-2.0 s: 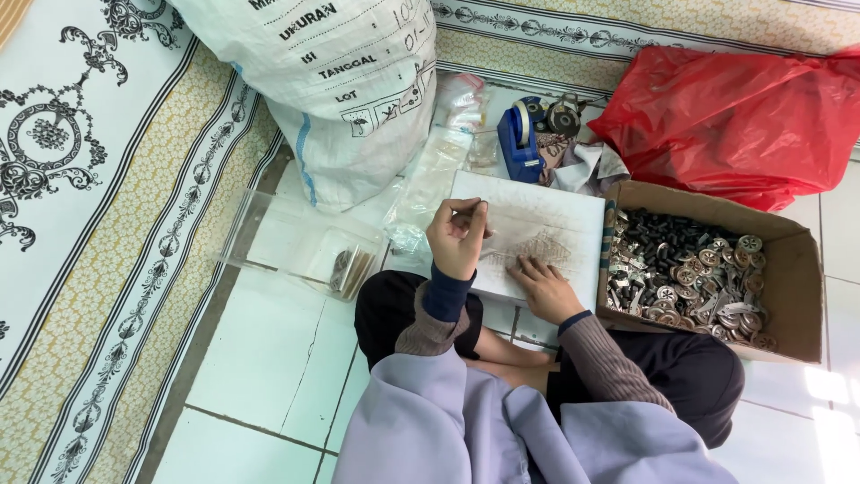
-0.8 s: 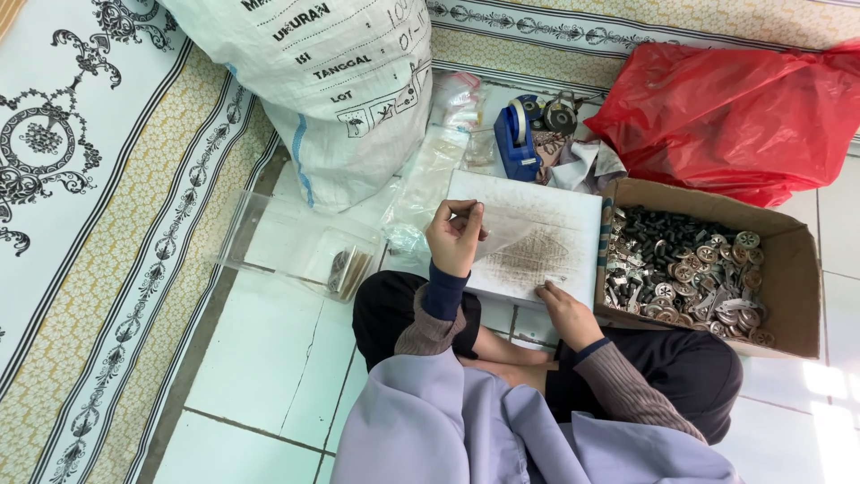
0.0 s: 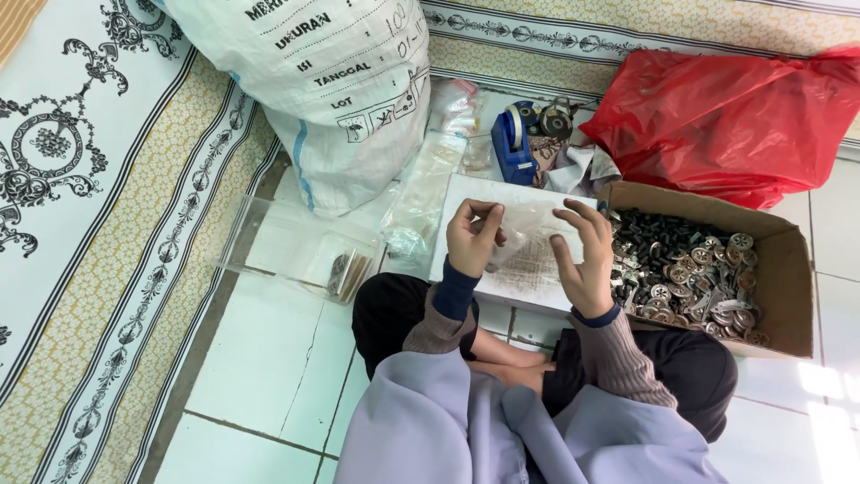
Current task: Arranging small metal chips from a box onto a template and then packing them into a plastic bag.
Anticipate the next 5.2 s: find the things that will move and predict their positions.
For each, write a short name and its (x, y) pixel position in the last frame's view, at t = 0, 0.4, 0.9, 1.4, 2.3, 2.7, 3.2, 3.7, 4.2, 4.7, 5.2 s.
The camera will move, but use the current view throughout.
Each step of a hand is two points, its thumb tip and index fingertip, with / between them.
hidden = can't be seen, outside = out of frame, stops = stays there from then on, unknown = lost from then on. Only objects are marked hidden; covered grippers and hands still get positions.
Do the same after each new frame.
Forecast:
clear plastic bag with metal chips: (521, 233) (519, 225) (549, 222) (523, 250) (527, 246) (525, 253) (532, 255) (538, 250) (542, 266) (548, 279) (552, 280)
left hand: (499, 209)/(498, 214) (493, 213)/(489, 215) (493, 225)/(477, 204) (513, 270)/(516, 257) (526, 258)/(526, 249) (538, 253)/(515, 254) (535, 254)/(519, 257) (527, 257)/(530, 262) (531, 267)/(535, 273) (543, 263)/(550, 258) (544, 262)/(551, 258)
right hand: (555, 234)/(553, 211) (498, 293)/(521, 240) (523, 246)/(516, 244) (541, 260)/(533, 252) (556, 260)/(549, 242) (544, 265)/(539, 257) (549, 269)/(546, 270) (559, 279)/(549, 269) (565, 285)/(558, 270) (568, 284)/(561, 277) (558, 296)/(559, 262)

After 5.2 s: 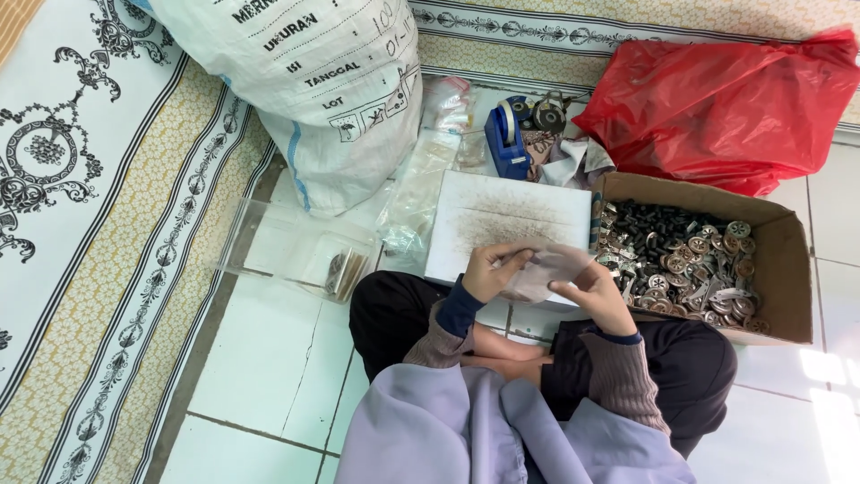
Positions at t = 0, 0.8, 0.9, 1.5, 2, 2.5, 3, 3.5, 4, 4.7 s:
clear plastic bag with metal chips: (542, 272) (516, 246) (520, 241) (509, 242) (509, 246) (511, 246) (511, 251) stops
left hand: (532, 254)/(539, 250) (511, 190)/(510, 183) (502, 185)/(477, 168) (502, 269)/(505, 250) (501, 284)/(505, 260) (503, 283)/(505, 258) (500, 212)/(490, 193) (496, 214)/(495, 191) (496, 215)/(499, 217) (491, 215)/(496, 214)
right hand: (548, 288)/(549, 254) (525, 256)/(520, 255) (526, 249)/(523, 249) (506, 274)/(507, 248) (509, 285)/(509, 262) (512, 235)/(516, 210) (519, 234)/(524, 208) (527, 216)/(547, 194) (531, 221)/(542, 201) (539, 222)/(536, 219)

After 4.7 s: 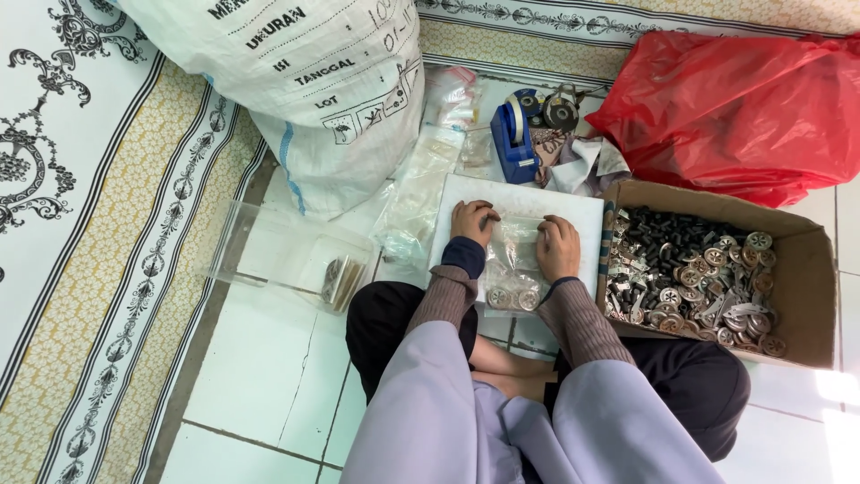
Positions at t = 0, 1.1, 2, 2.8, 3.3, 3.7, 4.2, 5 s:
left hand: (492, 220)/(497, 220) (494, 226)/(488, 211) (489, 221)/(483, 202) (493, 233)/(492, 232) (499, 236)/(487, 235) (503, 239)/(501, 232) (500, 234)/(498, 222) (506, 233)/(498, 230)

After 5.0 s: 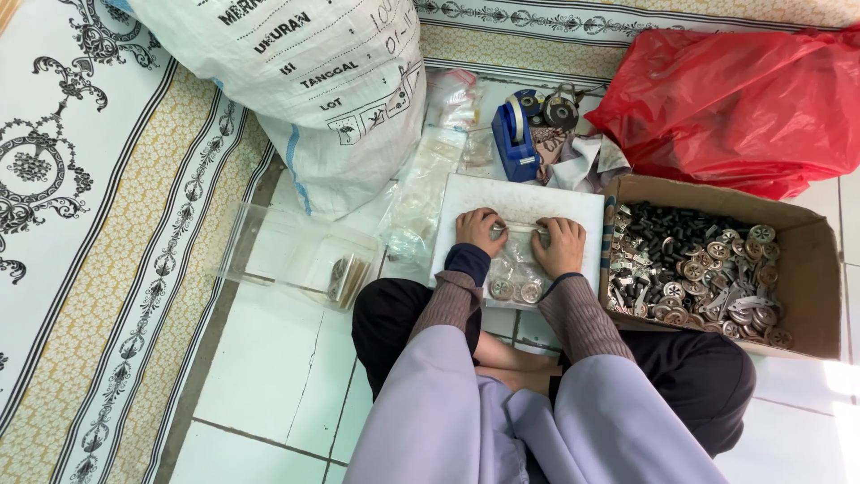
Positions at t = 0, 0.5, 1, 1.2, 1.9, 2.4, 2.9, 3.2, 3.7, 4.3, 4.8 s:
clear plastic bag with metal chips: (516, 266) (516, 268) (515, 273) (517, 274) (518, 275) (516, 276) (517, 278) (517, 279) (516, 278) (517, 278) (529, 281)
left hand: (508, 230)/(500, 227) (502, 243)/(502, 237) (502, 240)/(502, 240) (503, 248)/(504, 245) (497, 249)/(502, 248) (500, 249)/(495, 234) (493, 262)/(495, 259) (501, 259)/(498, 245) (496, 260)/(496, 258) (500, 260)/(495, 255) (506, 262)/(504, 255)
right hand: (535, 234)/(540, 222) (542, 249)/(537, 245) (540, 246)/(540, 242) (544, 250)/(541, 247) (543, 256)/(543, 250) (540, 255)/(542, 246) (543, 263)/(540, 261) (539, 263)/(541, 251) (541, 267)/(540, 264) (538, 269)/(540, 260) (558, 269)/(561, 263)

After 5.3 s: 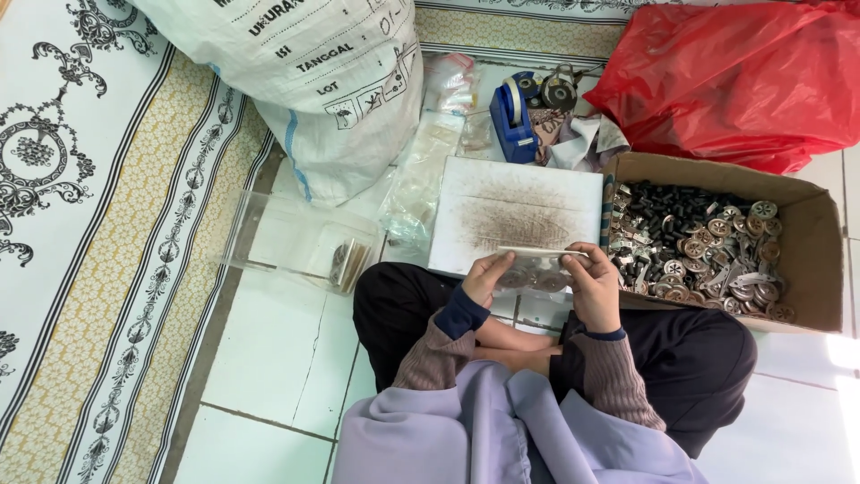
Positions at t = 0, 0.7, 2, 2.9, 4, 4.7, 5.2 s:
clear plastic bag with metal chips: (535, 270) (520, 266) (485, 231) (470, 216) (470, 218) (477, 229) (490, 248)
piece of clear tape: hidden hidden hidden hidden (547, 153) (551, 200) (490, 237)
left hand: (514, 252)/(519, 268) (518, 241)/(512, 263) (477, 207)/(464, 217) (451, 206)/(459, 207) (450, 207)/(459, 206) (458, 211)/(454, 219) (480, 232)/(474, 270)
right hand: (566, 258)/(570, 249) (549, 248)/(551, 240) (537, 134)/(542, 132) (542, 130)/(544, 139) (542, 162)/(554, 162) (558, 196)/(557, 185) (494, 250)/(492, 237)

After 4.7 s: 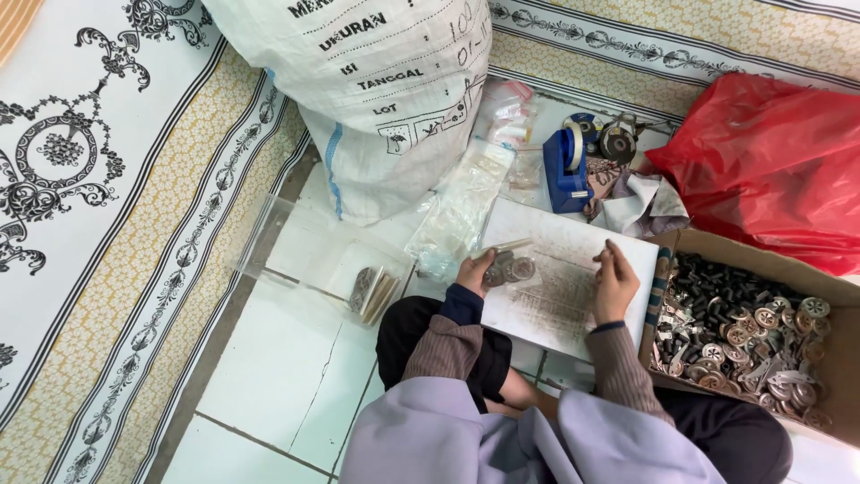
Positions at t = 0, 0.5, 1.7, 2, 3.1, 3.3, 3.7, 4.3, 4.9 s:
clear plastic bag with metal chips: (511, 266) (534, 300) (572, 335) (580, 335) (586, 351) (581, 357) (590, 354) (571, 345) (442, 302)
piece of clear tape: (598, 257) (538, 290) hidden hidden hidden hidden hidden hidden hidden
left hand: (496, 246)/(487, 250) (524, 280)/(511, 317) (564, 316)/(546, 356) (555, 314)/(537, 352) (583, 342)/(571, 339) (591, 355)/(582, 347) (594, 361)/(579, 343) (579, 351)/(566, 337) (437, 308)/(432, 298)
right hand: (607, 254)/(608, 242) (540, 304)/(540, 291) (575, 335)/(630, 297) (577, 352)/(639, 292) (609, 360)/(609, 354) (605, 355)/(597, 349) (619, 347)/(613, 346) (589, 346)/(586, 340) (458, 300)/(449, 291)

